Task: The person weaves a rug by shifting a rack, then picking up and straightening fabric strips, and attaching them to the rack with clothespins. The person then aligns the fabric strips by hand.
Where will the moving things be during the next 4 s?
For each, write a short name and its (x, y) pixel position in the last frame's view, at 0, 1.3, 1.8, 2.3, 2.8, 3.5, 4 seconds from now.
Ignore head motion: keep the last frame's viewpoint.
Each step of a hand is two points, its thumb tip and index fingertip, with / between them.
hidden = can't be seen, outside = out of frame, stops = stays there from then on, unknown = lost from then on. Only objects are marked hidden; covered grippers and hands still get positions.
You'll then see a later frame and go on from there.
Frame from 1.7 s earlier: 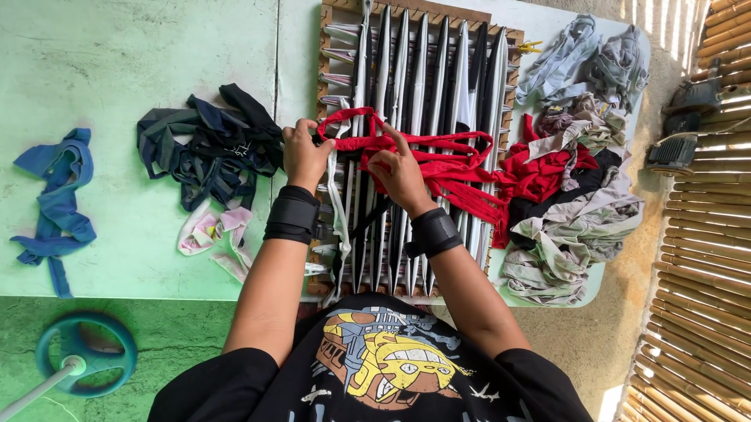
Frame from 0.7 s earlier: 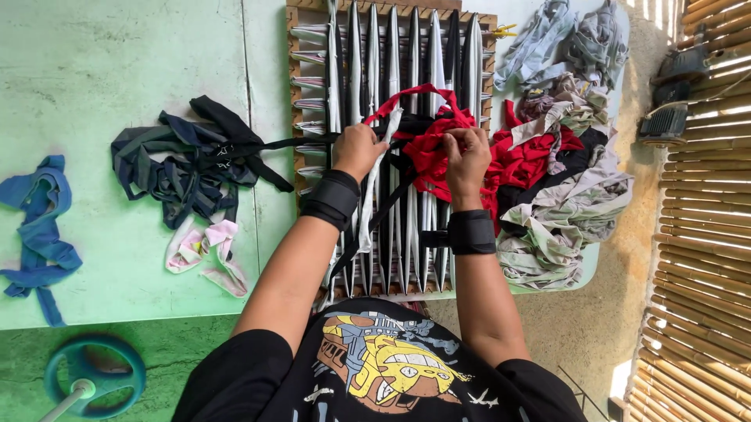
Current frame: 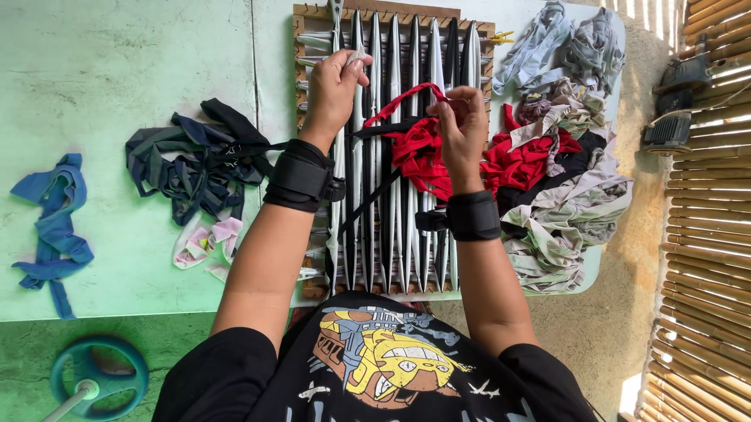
red fabric strip bundle: (422, 150) (443, 143) stops
white fabric strip: (340, 158) (353, 184) (357, 186) (355, 185) stops
left hand: (359, 63)/(368, 62) (384, 105)/(386, 107) (381, 114)/(381, 105) (371, 116)/(375, 112) (368, 121)/(371, 115) (364, 124)/(368, 120) (363, 128)/(368, 128)
right hand: (444, 101)/(451, 96) (397, 102)/(401, 95) (389, 114)/(383, 115) (387, 119)/(384, 114) (380, 125)/(379, 123) (398, 117)/(375, 127) (389, 119)/(370, 124)

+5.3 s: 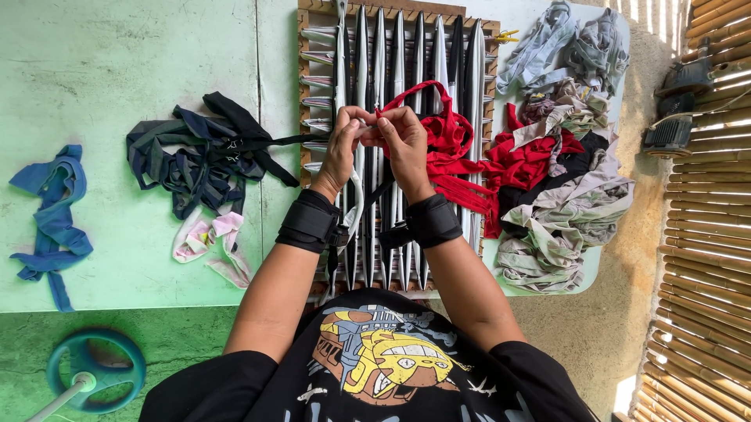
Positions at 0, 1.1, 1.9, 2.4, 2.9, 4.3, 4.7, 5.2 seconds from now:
white fabric strip: (358, 185) (359, 186) (346, 201) (359, 185) stops
left hand: (351, 118)/(364, 115) (372, 130)/(372, 128) (375, 133)/(372, 131) (366, 120)/(366, 119) (364, 118)/(368, 118) (374, 133)/(380, 130) (370, 129)/(373, 126) (371, 125)/(370, 124)
right hand: (384, 118)/(380, 117) (380, 130)/(381, 126) (380, 118)/(378, 121) (374, 140)/(374, 121) (372, 133)/(375, 128) (379, 128)/(382, 126) (378, 132)/(378, 122) (376, 133)/(378, 128)

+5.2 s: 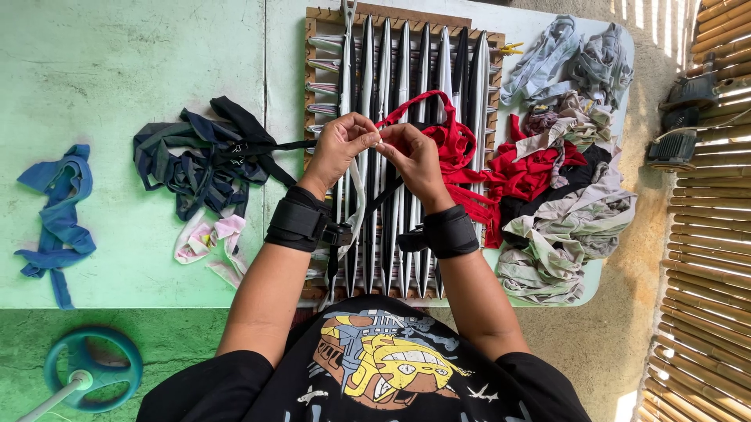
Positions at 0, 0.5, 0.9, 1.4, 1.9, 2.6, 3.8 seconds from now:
left hand: (376, 134)/(375, 132) (376, 138)/(377, 133) (372, 130)/(375, 127) (384, 145)/(386, 134) (380, 143)/(381, 140) (388, 145)/(382, 145) (383, 131)/(387, 136)

